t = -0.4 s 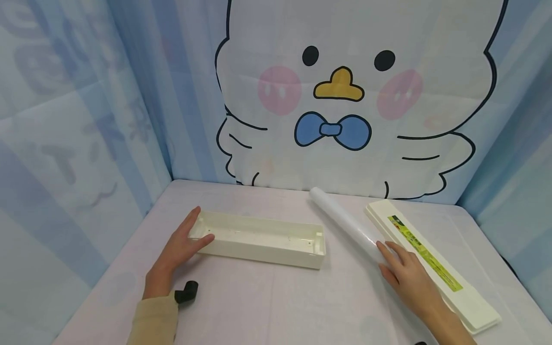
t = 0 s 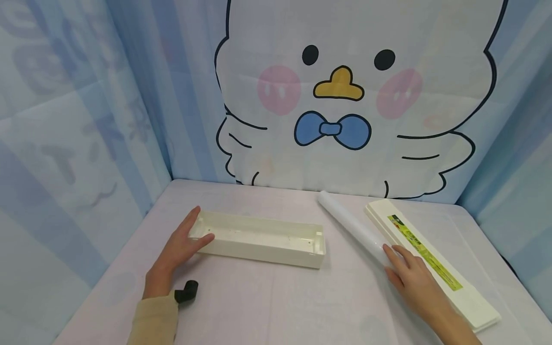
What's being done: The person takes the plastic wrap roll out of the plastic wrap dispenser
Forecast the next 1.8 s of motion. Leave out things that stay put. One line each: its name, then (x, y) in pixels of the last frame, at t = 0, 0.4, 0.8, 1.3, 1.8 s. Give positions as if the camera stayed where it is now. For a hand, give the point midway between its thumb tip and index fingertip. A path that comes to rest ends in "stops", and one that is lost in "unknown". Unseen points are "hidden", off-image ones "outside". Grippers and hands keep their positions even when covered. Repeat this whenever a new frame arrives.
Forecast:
white plastic wrap roll: (362, 233) (363, 236) (358, 241) stops
right hand: (384, 256) (383, 260) (381, 274) stops

